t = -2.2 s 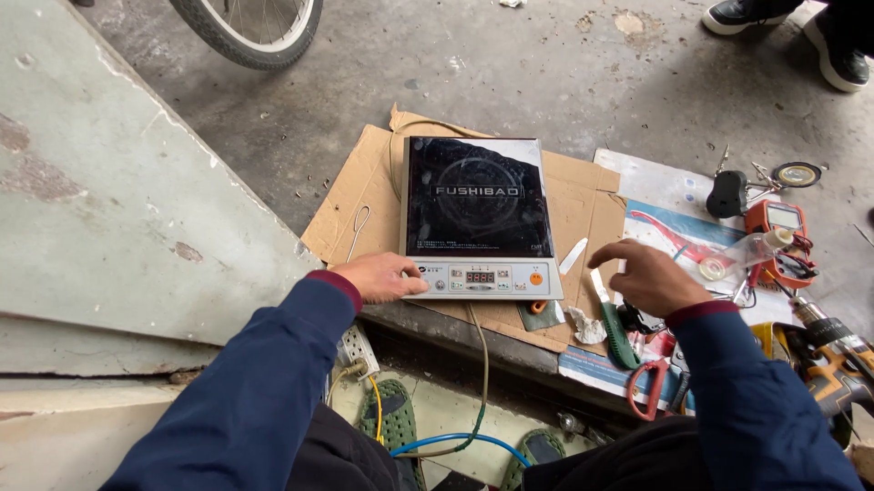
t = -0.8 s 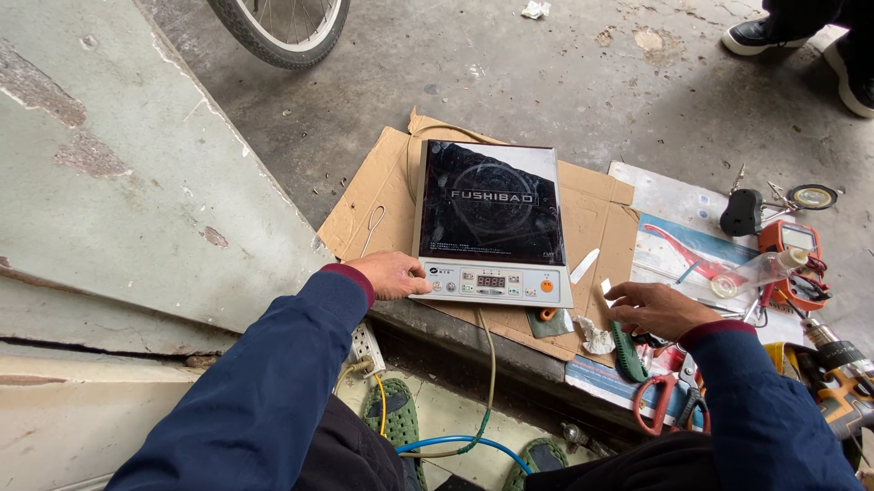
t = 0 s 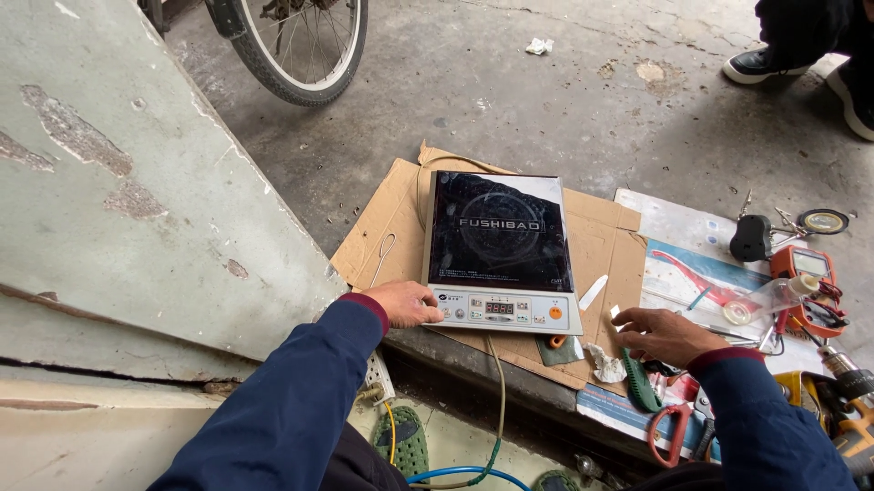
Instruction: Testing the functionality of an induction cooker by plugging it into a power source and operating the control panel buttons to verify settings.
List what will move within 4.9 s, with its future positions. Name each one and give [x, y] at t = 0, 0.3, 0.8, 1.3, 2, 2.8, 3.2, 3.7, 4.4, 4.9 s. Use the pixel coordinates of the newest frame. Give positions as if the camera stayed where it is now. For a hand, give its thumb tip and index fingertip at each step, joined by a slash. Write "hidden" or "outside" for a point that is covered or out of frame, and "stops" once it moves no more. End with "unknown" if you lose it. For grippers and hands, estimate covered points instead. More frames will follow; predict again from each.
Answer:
left hand: [443, 317]/[434, 311] [441, 318]/[432, 312] [436, 315]/[430, 314] [441, 316]/[432, 311] [434, 317]/[432, 314] [445, 314]/[441, 309] [425, 316]/[423, 308] [426, 312]/[425, 309] [424, 320]/[420, 316] [431, 316]/[426, 311]
right hand: [616, 336]/[611, 326] [617, 335]/[611, 326] [617, 334]/[612, 324] [618, 335]/[611, 324] [570, 366]/[565, 351] [583, 332]/[587, 319] [558, 330]/[576, 319] [564, 334]/[575, 327] [534, 350]/[536, 371] [535, 355]/[541, 378]

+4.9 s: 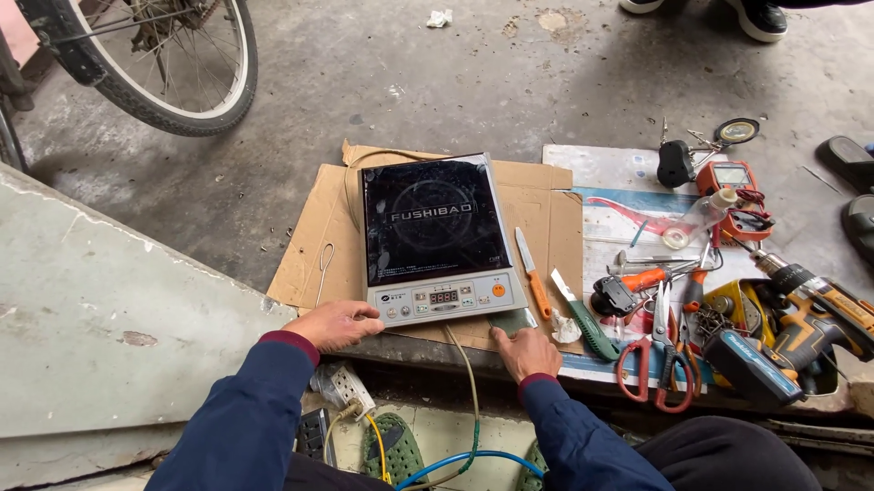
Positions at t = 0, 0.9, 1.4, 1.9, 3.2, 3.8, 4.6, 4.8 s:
left hand: [380, 322]/[378, 318] [372, 329]/[372, 322] [370, 324]/[371, 319] [370, 324]/[372, 318] [361, 326]/[362, 319] [326, 344]/[331, 337] stops
right hand: [494, 331]/[507, 351] [519, 302]/[524, 297] [521, 302]/[521, 301] [520, 302]/[519, 301] [436, 346]/[447, 313] [372, 362]/[373, 331] [406, 328]/[413, 314] [390, 346]/[402, 336]

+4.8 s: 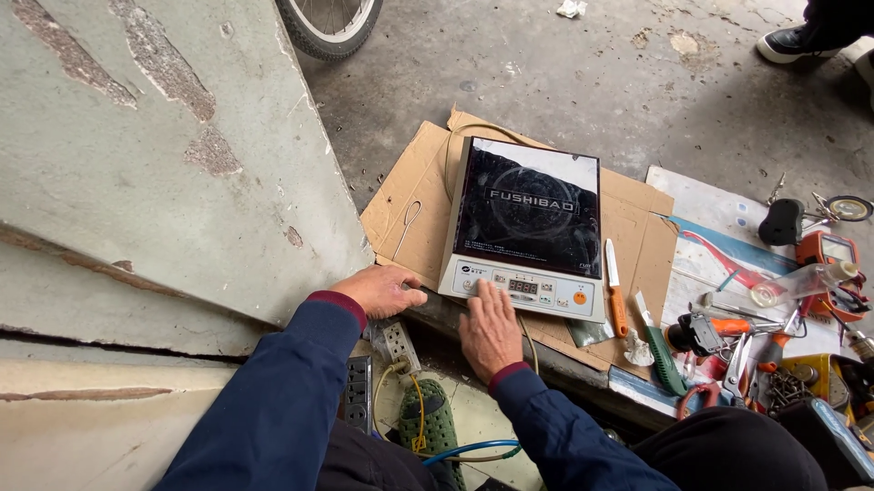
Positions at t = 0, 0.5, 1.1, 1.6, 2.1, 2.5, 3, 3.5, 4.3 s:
left hand: [423, 297]/[421, 292] [424, 296]/[425, 294] [425, 298]/[421, 293] [423, 296]/[418, 289] [426, 300]/[422, 293] [418, 305]/[413, 297] [465, 275]/[472, 273] [437, 295]/[440, 275] [437, 302]/[433, 282]
right hand: [461, 318]/[472, 311] [427, 329]/[438, 318] [517, 300]/[524, 293] [621, 308]/[631, 313] [560, 336]/[579, 314] [502, 333]/[513, 304] [647, 296]/[647, 304] [678, 351]/[669, 329] [693, 322]/[680, 303]

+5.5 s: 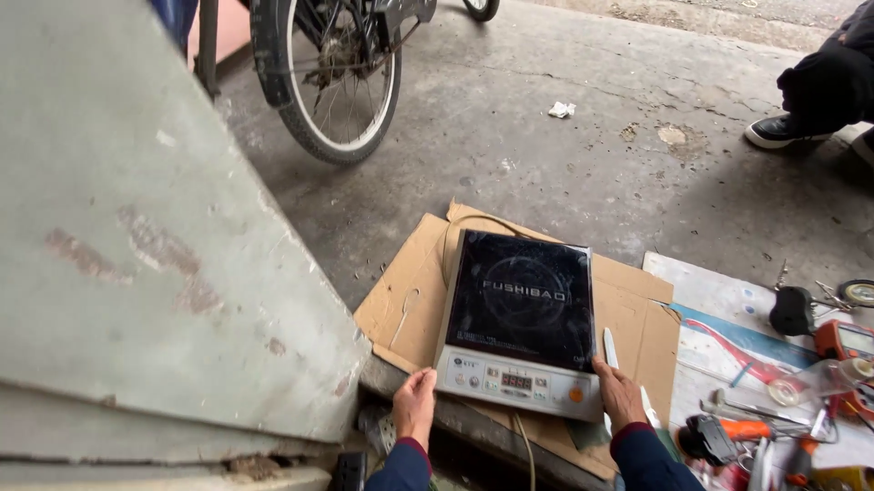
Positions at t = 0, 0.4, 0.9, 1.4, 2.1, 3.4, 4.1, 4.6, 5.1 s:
left hand: [431, 374]/[433, 372] [452, 315]/[439, 323] [444, 314]/[433, 318] [437, 344]/[422, 350] [461, 374]/[461, 389] [550, 399]/[532, 358] [571, 454]/[555, 404] [559, 469]/[543, 417] [599, 467]/[580, 419]
right hand: [596, 358]/[592, 363] [589, 330]/[593, 341] [580, 341]/[582, 354] [663, 332]/[667, 317] [687, 427]/[685, 410] [696, 441]/[692, 420] [707, 458]/[698, 453] [697, 453]/[689, 440] [682, 453]/[678, 441]

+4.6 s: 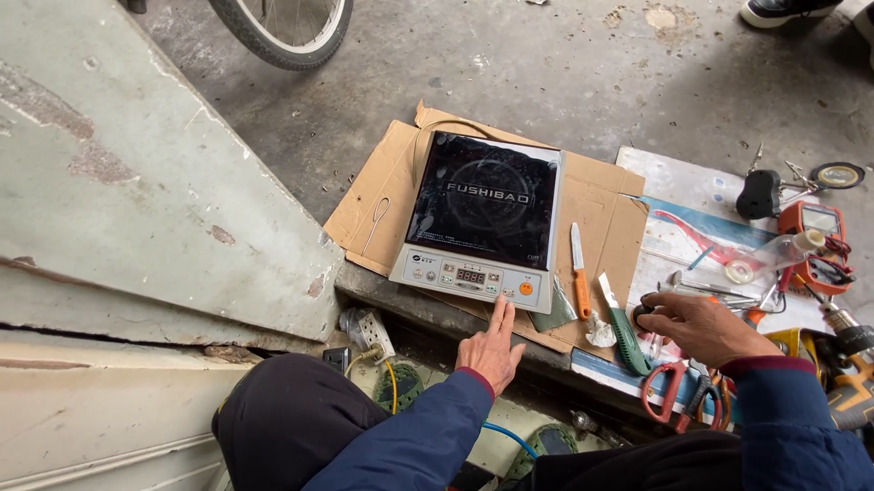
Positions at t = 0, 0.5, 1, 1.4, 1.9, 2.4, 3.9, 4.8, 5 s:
left hand: [522, 347]/[509, 305] [558, 342]/[543, 303] [551, 338]/[537, 299] [545, 346]/[535, 305] [541, 352]/[532, 308] [537, 353]/[532, 309] [472, 272]/[435, 250] [554, 340]/[543, 292] [547, 352]/[536, 305]
right hand: [641, 316]/[637, 310] [628, 318]/[628, 312] [620, 312]/[624, 302] [614, 312]/[620, 304] [617, 312]/[622, 308] [616, 311]/[623, 307] [616, 306]/[617, 293] [619, 303]/[620, 286] [621, 302]/[621, 287]

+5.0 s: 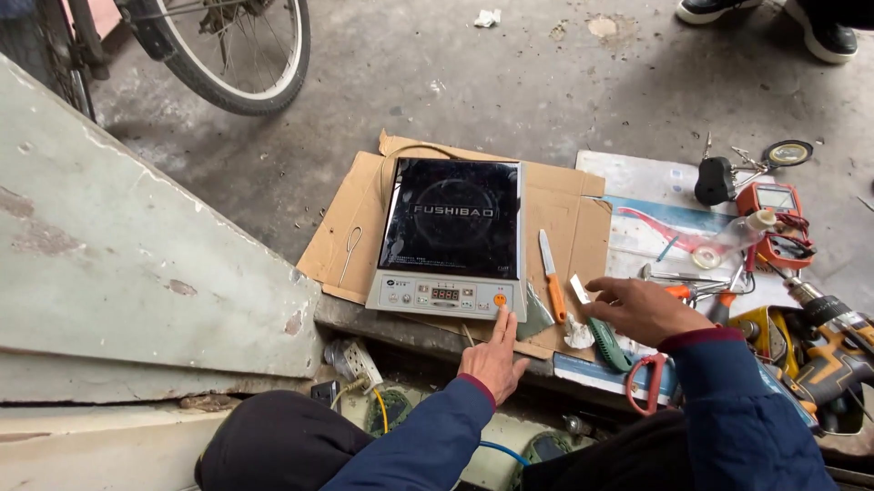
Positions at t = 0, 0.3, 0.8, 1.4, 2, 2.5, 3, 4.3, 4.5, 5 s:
left hand: [527, 361]/[512, 316] [523, 365]/[506, 321] [513, 361]/[494, 347] [349, 250]/[342, 283] [354, 306]/[354, 287] [354, 310]/[352, 292] stops
right hand: [584, 304]/[586, 289] [586, 306]/[586, 292] [585, 304]/[582, 289] [463, 357]/[478, 315] [441, 363]/[441, 324] [440, 366]/[443, 334] [467, 346]/[473, 329] [483, 347]/[486, 335] [482, 347]/[485, 335] [461, 356]/[460, 344]

